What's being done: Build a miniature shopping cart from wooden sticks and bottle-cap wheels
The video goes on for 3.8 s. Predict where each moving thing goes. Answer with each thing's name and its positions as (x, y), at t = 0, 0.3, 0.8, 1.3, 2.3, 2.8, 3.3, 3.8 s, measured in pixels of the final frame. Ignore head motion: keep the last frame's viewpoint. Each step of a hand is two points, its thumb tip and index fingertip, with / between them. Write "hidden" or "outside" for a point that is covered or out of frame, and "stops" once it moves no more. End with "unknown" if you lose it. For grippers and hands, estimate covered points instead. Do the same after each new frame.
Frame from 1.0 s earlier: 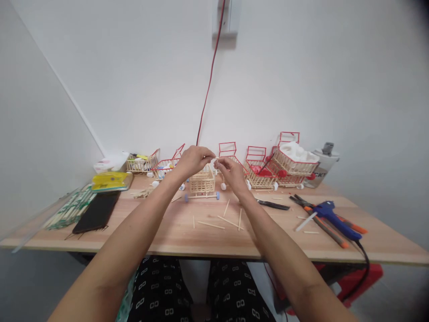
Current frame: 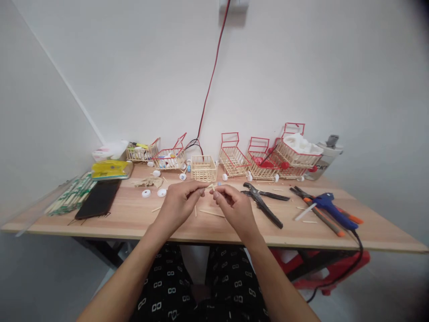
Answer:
L-shaped wooden stick frame: (210, 186) (211, 188) (213, 193) (211, 194) (214, 192) (212, 190) (214, 194) (213, 195)
left hand: (203, 190)/(212, 187) (203, 193)/(214, 189) (204, 198)/(218, 193) (202, 199)/(216, 195) (206, 197)/(217, 194) (205, 194)/(211, 190) (207, 198)/(219, 194) (205, 199)/(217, 198)
right hand: (215, 193)/(211, 194) (215, 195)/(212, 197) (217, 200)/(213, 202) (214, 201)/(210, 203) (216, 201)/(213, 203) (215, 201)/(208, 197) (218, 202)/(209, 202) (215, 203)/(207, 205)

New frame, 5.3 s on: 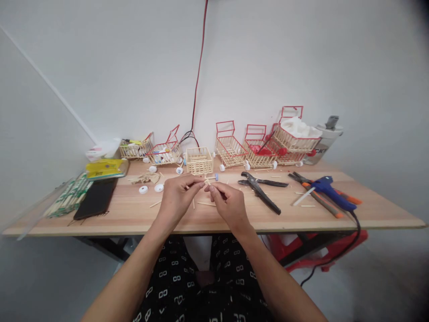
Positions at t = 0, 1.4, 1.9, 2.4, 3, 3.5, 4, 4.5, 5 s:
L-shaped wooden stick frame: (206, 182) (198, 187) (197, 185) (193, 188) (203, 185) (195, 213) (197, 201) (196, 203) (200, 185)
left hand: (203, 182)/(208, 184) (188, 193)/(191, 182) (197, 186)/(201, 182) (201, 186)/(200, 184) (194, 198)/(193, 193) (193, 201)/(197, 199) (195, 204)/(193, 202) (195, 205)/(195, 203) (198, 185)/(200, 183)
right hand: (212, 188)/(205, 191) (204, 191)/(200, 201) (197, 197)/(191, 208) (196, 202)/(192, 209) (204, 198)/(199, 201) (206, 201)/(202, 202) (205, 205)/(201, 205) (201, 208)/(198, 209) (205, 188)/(201, 192)

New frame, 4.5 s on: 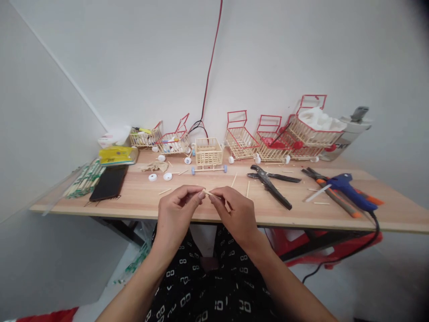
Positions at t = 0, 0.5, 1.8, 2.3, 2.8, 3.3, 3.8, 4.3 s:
L-shaped wooden stick frame: (206, 192) (210, 175) (219, 147) (217, 146) (218, 150) (217, 150) (204, 141) (193, 126)
left hand: (205, 193)/(205, 191) (209, 174)/(211, 173) (218, 146)/(221, 145) (215, 142)/(218, 136) (215, 149)/(220, 149) (216, 153)/(217, 153) (207, 142)/(207, 143) (198, 133)/(198, 132)
right hand: (212, 197)/(208, 198) (215, 178)/(211, 181) (222, 150)/(219, 155) (224, 150)/(221, 155) (220, 154)/(217, 158) (225, 150)/(222, 155) (237, 149)/(233, 148) (196, 191)/(204, 188)

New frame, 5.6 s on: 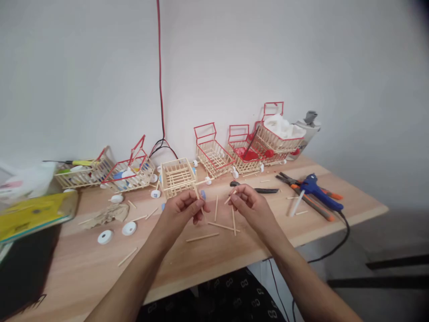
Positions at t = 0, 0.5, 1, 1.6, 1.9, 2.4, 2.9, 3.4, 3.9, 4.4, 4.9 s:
L-shaped wooden stick frame: (196, 191) (197, 194) (202, 195) (203, 197) (203, 199) (199, 196) stops
short wooden stick: (230, 197) (222, 203) (214, 202) (214, 200) (214, 200) (210, 200) stops
blue hot glue gun: (312, 186) (312, 186) (312, 186) (313, 184) (314, 184) (287, 185) (257, 191) (256, 191) (256, 191) (254, 191) (265, 183)
left hand: (205, 200)/(203, 207) (206, 200)/(206, 206) (213, 207)/(210, 211) (213, 206)/(208, 214) (213, 207)/(208, 215) (209, 203)/(207, 211) (205, 203)/(203, 210) stops
right hand: (232, 195)/(234, 197) (224, 200)/(225, 202) (215, 202)/(214, 202) (318, 193)/(323, 190) (318, 191)/(322, 188) (284, 195)/(274, 195) (256, 202)/(254, 215) (255, 202)/(258, 219) (254, 202)/(261, 219) (250, 203)/(256, 218) (257, 193)/(255, 188)

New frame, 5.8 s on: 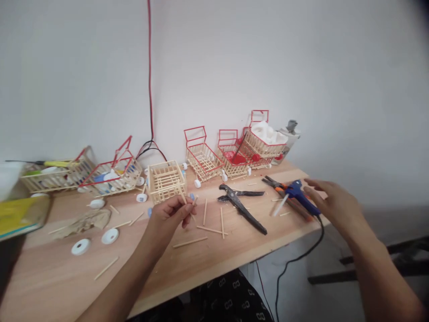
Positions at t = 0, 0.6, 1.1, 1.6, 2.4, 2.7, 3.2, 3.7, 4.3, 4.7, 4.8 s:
L-shaped wooden stick frame: (184, 198) (180, 196) (174, 190) (172, 192) (173, 193) (173, 194) (173, 193) (175, 194) stops
short wooden stick: (195, 201) (191, 194) (207, 202) (194, 212) (190, 215) (190, 216) (189, 216) (188, 218) stops
left hand: (193, 204)/(192, 211) (188, 201)/(188, 206) (180, 195)/(187, 193) (179, 195)/(187, 192) (179, 196)/(188, 193) (179, 197)/(188, 192) (180, 197)/(187, 198) (181, 198)/(189, 192) stops
right hand: (294, 185)/(289, 181) (192, 197)/(189, 198) (209, 204)/(206, 206) (200, 212)/(195, 213) (197, 214)/(192, 216) (196, 214)/(192, 217) (196, 216)/(193, 220) stops

